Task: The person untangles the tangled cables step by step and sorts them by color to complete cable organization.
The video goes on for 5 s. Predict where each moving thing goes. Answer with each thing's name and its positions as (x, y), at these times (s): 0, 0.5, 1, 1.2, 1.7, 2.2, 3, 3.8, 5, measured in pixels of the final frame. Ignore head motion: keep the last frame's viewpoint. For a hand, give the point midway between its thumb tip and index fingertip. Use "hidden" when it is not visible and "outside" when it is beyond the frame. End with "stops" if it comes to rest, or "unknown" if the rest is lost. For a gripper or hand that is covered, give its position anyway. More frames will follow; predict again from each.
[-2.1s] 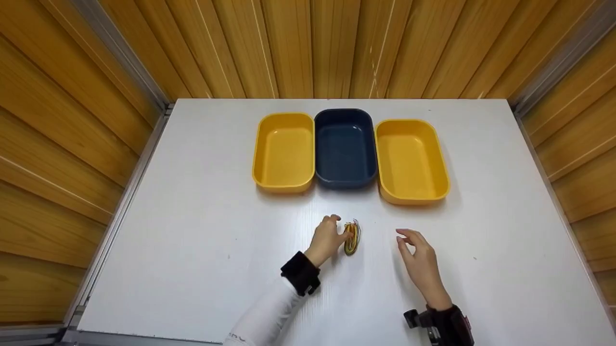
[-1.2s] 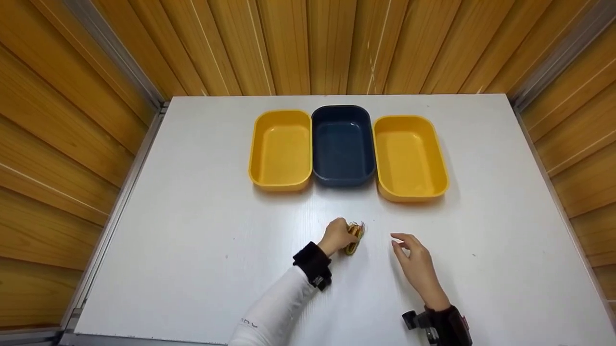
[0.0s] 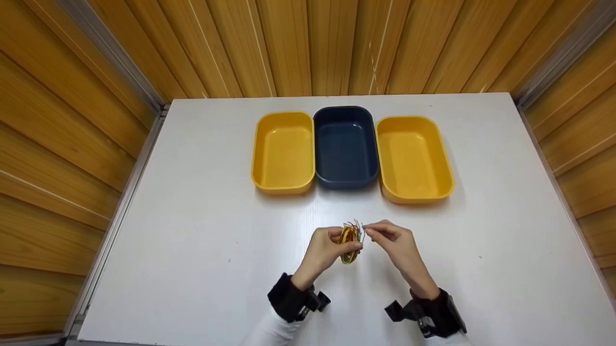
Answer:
bundle of multicolored wires: (350, 243) (347, 241) (341, 234) (339, 231) (335, 233) (337, 235) (342, 243) stops
thin gray wire: (364, 237) (361, 244) (355, 246) (356, 244) (362, 238) (368, 234) (372, 238) (368, 235) (382, 230)
left hand: (364, 247) (363, 242) (356, 236) (353, 234) (347, 233) (341, 239) (352, 241) (360, 245) (337, 244)
right hand: (370, 233) (370, 235) (376, 233) (381, 232) (394, 229) (407, 223) (407, 222) (400, 217) (432, 217)

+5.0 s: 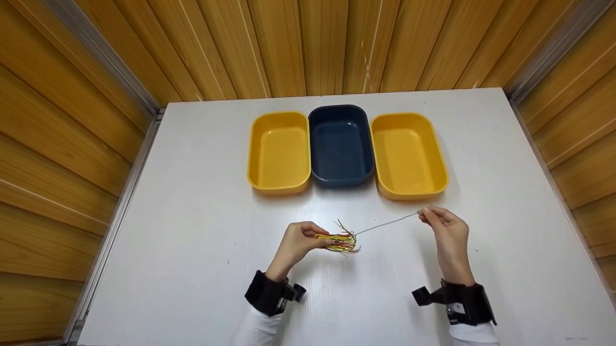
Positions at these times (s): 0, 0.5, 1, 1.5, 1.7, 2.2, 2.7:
bundle of multicolored wires: (338, 241) (322, 232) (305, 227) stops
thin gray wire: (378, 226) (386, 219) (395, 200) (417, 185) (425, 176) (420, 167) (403, 172)
left hand: (335, 242) (319, 234) (301, 229) stops
right hand: (428, 212) (452, 208) (462, 202) (476, 196) (482, 192) (473, 185) (447, 181)

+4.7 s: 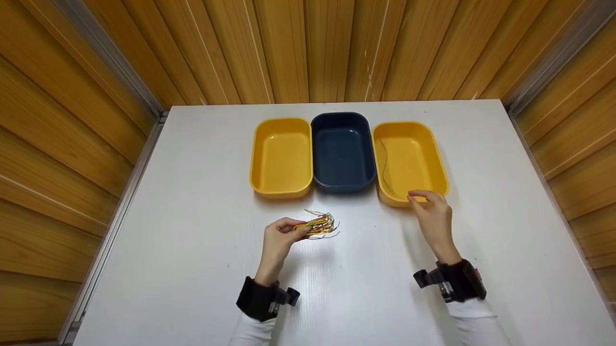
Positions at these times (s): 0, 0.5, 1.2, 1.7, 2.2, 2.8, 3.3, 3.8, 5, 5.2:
bundle of multicolored wires: (317, 226) (322, 225) (330, 222) (333, 223) (334, 219) (324, 215) (314, 213) (309, 211) (261, 207) (243, 209)
thin gray wire: hidden hidden (344, 229) (344, 231) (344, 231) (341, 229) (342, 225) (340, 223) (369, 223) (393, 200)
left hand: (314, 230) (319, 229) (327, 226) (330, 228) (330, 228) (326, 222) (320, 219) (313, 215) (266, 207) (253, 210)
right hand: (415, 199) (383, 217) (356, 232) (355, 234) (361, 231) (369, 228) (374, 228) (377, 229) (433, 224) (446, 225)

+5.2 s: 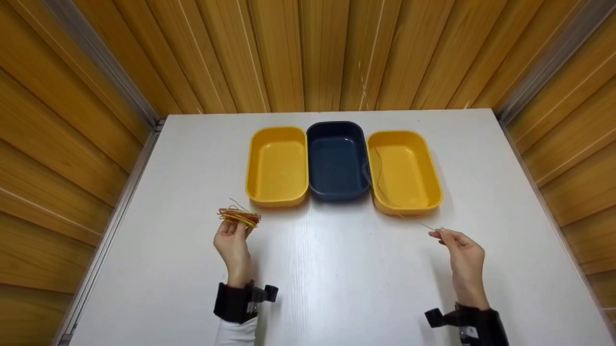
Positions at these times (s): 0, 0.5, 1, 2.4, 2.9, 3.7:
bundle of multicolored wires: (239, 217) (257, 222) (267, 225) (279, 225) (283, 225) hidden
thin gray wire: (388, 208) (394, 210) (408, 193) (395, 187) (393, 183) hidden
left hand: (249, 219) (264, 225) (274, 229) (284, 228) (288, 228) unknown
right hand: (440, 232) (446, 227) (456, 219) (436, 201) (429, 200) unknown

